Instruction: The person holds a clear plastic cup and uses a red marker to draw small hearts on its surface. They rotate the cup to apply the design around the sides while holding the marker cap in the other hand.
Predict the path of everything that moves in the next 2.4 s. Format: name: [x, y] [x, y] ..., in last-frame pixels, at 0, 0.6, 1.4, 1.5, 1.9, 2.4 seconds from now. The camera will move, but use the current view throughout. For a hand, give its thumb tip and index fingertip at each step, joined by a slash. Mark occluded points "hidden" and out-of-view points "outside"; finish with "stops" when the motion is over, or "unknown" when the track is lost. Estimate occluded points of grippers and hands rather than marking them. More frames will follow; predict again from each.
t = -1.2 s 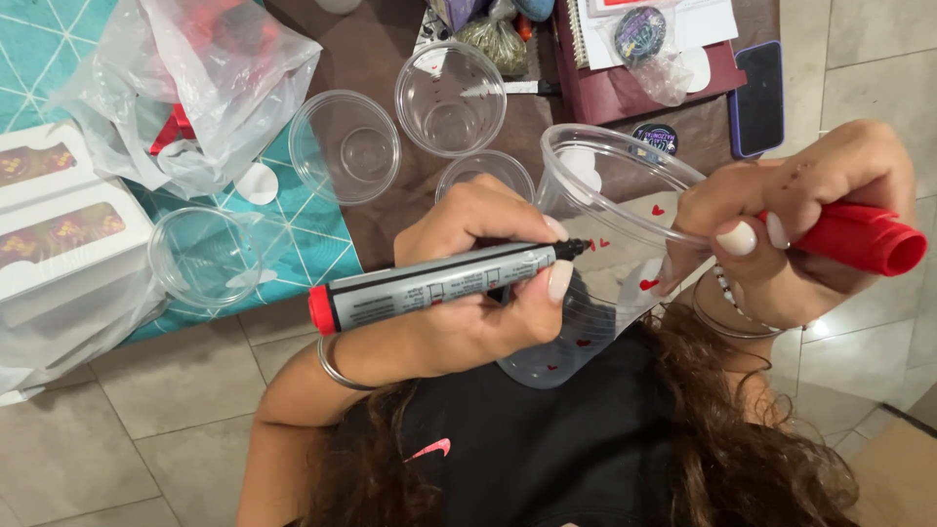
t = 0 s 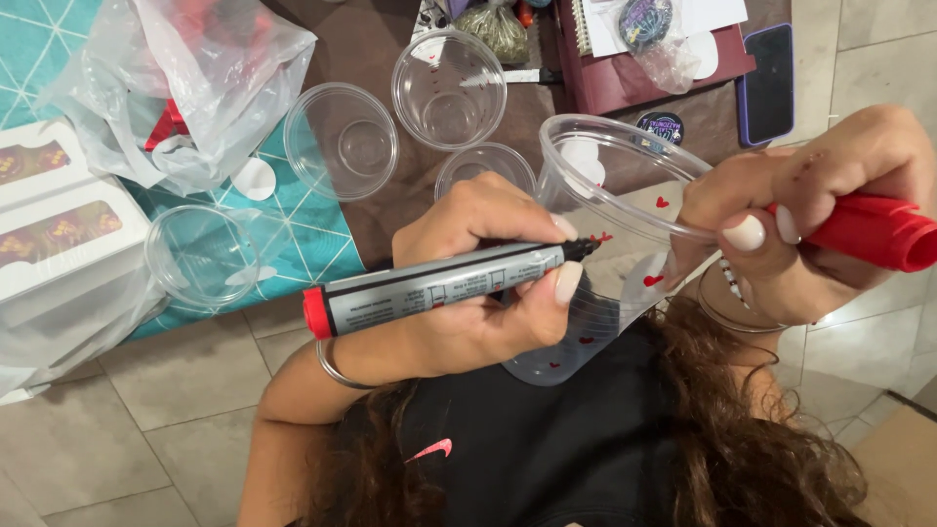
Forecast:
red marker with grey barrel: [444, 280] [282, 274] [462, 310] [466, 313] [470, 315] [444, 312]
clear plastic cup with red hearts: [600, 249] [611, 212] [621, 245] stops
red marker cap: [873, 233] outside [923, 269] [931, 274] [928, 275] [920, 279]
left hand: [569, 269]/[555, 236] [359, 222]/[352, 160] [587, 296]/[567, 266] [591, 297]/[574, 270] [596, 299]/[582, 269] [570, 304]/[550, 265]
right hand: [732, 209]/[808, 219] [820, 140]/[867, 145] [781, 234]/[863, 228] [790, 213]/[885, 222] [782, 216]/[845, 236] [749, 245]/[778, 261]

